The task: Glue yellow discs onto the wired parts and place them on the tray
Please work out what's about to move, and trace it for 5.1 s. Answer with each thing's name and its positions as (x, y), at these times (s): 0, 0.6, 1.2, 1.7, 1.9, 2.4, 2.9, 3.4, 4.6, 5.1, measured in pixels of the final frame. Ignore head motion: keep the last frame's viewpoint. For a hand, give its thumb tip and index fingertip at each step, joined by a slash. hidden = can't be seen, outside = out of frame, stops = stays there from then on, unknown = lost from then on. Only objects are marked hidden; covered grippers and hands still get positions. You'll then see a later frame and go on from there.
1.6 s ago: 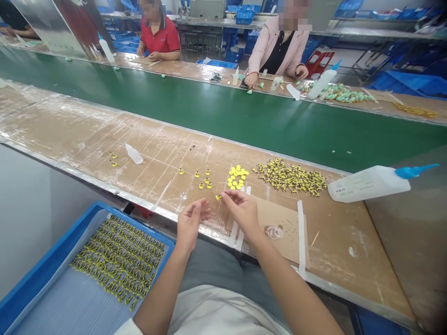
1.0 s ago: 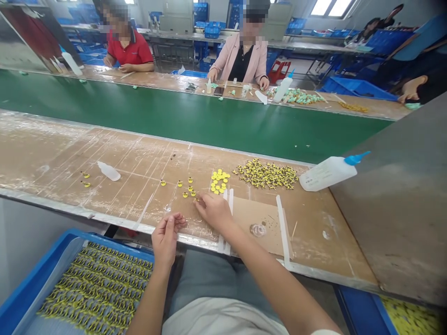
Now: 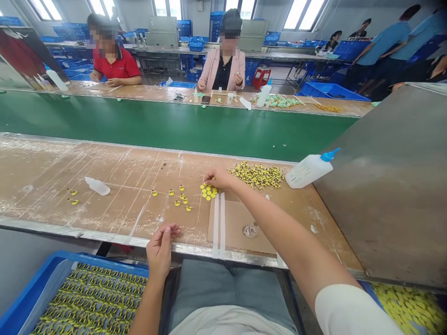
yellow disc: (209, 182) (244, 244) (248, 250) (257, 262) (255, 264) (250, 268) (252, 274) (219, 245) (232, 229) (233, 225)
yellow and black wired part: hidden hidden hidden hidden hidden hidden hidden (261, 185) (261, 200) (260, 223)
left hand: (170, 228)/(174, 226) (234, 251)/(237, 239) (251, 256)/(247, 248) (253, 266)/(263, 260) (254, 270)/(256, 256) (251, 269)/(250, 262) (251, 272)/(247, 263) (220, 247)/(213, 239) (234, 232)/(229, 224) (234, 228)/(230, 221)
right hand: (204, 181)/(206, 181) (257, 251)/(246, 248) (259, 258)/(255, 252) (258, 260)/(256, 261) (257, 264)/(255, 261) (256, 272)/(247, 260) (252, 268)/(244, 251) (262, 186)/(263, 187) (262, 202)/(259, 199) (264, 225)/(261, 222)

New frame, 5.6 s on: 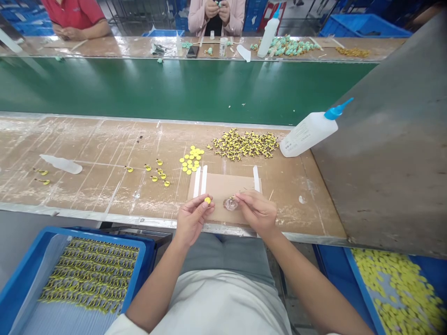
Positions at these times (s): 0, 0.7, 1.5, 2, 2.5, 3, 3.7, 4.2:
yellow disc: (207, 200) (207, 200) (209, 207) (218, 216) stops
yellow and black wired part: (233, 197) (234, 197) (239, 204) (226, 216) (222, 216) stops
left hand: (208, 203)/(206, 195) (207, 203)/(206, 195) (209, 210)/(209, 202) (217, 219)/(220, 209) (217, 219)/(219, 209) stops
right hand: (238, 201)/(235, 197) (241, 200)/(235, 195) (244, 204)/(245, 200) (234, 217)/(235, 211) (230, 219)/(231, 214) (229, 220)/(229, 216) stops

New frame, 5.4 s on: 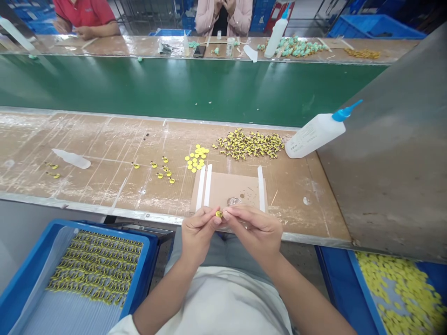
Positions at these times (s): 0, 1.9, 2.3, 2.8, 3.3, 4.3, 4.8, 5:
yellow disc: (219, 214) (171, 188) stops
yellow and black wired part: (221, 213) (170, 186) stops
yellow disc: hidden hidden hidden (192, 155) (200, 177) (201, 189) (202, 192) (203, 193)
left hand: (219, 219)/(217, 208) outside/(19, 276) (144, 230)/(149, 227) (164, 228)/(170, 227) (180, 214)/(181, 201) (205, 194)/(200, 186) (211, 196)/(206, 188) (211, 195)/(206, 188)
right hand: (227, 216)/(227, 214) (183, 176)/(186, 178) (193, 155)/(193, 152) (192, 159)/(188, 155) (202, 175)/(201, 172) (244, 160)/(245, 159) (241, 160)/(240, 159) unknown

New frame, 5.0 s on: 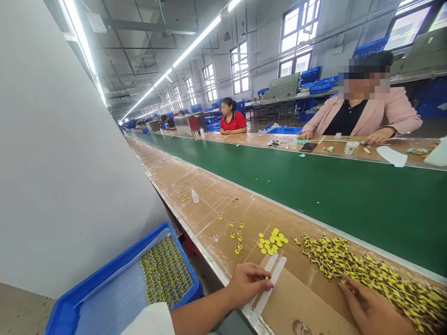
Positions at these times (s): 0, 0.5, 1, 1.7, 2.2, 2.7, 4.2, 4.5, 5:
yellow disc: (267, 279) (262, 273) (271, 287) (276, 284) (277, 288) (277, 289) (275, 288) (276, 288) (286, 307)
yellow and black wired part: hidden (363, 288) (348, 332) (322, 325) (313, 321) (309, 319) (315, 323) (316, 322) (301, 315)
left hand: (274, 288)/(272, 277) (266, 280)/(265, 269) (271, 292)/(271, 280) (276, 288)/(277, 280) (277, 291)/(280, 283) (276, 291)/(279, 283) (276, 294)/(276, 282) (276, 294)/(276, 282) (284, 308)/(289, 300)

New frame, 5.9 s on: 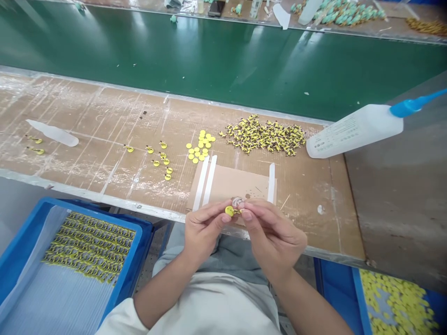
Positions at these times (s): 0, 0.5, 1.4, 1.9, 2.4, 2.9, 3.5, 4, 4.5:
yellow and black wired part: (237, 211) (236, 212) (234, 213) (234, 214) (232, 213) (229, 214) (227, 213) stops
right hand: (244, 214)/(246, 209) (243, 214)/(245, 209) (242, 215)/(244, 212) (243, 215)/(242, 212) (240, 214)/(239, 213) (236, 216)/(235, 212) (235, 216)/(234, 214) (232, 214)/(232, 207) (232, 211)/(232, 206)

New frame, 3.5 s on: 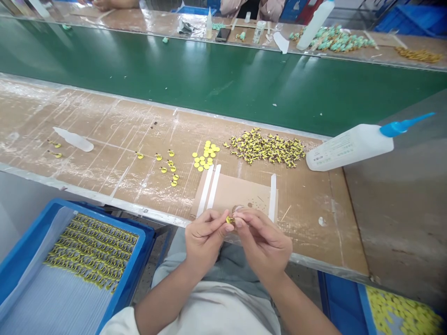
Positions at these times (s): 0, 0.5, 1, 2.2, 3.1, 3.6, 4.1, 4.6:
yellow disc: (229, 220) (226, 216) (227, 219) (203, 217) hidden hidden (140, 165) (140, 165)
yellow and black wired part: (231, 220) (229, 216) (230, 217) (206, 215) (139, 163) stops
left hand: (230, 227)/(229, 212) (225, 223)/(227, 211) (227, 224)/(228, 212) (201, 225)/(203, 208) (101, 199)/(103, 187) unknown
right hand: (238, 223)/(237, 220) (235, 221)/(236, 214) (235, 218)/(236, 212) (211, 210)/(210, 207) (137, 163)/(142, 166) (137, 161)/(142, 162) (216, 140)/(215, 139) (247, 158)/(245, 154)

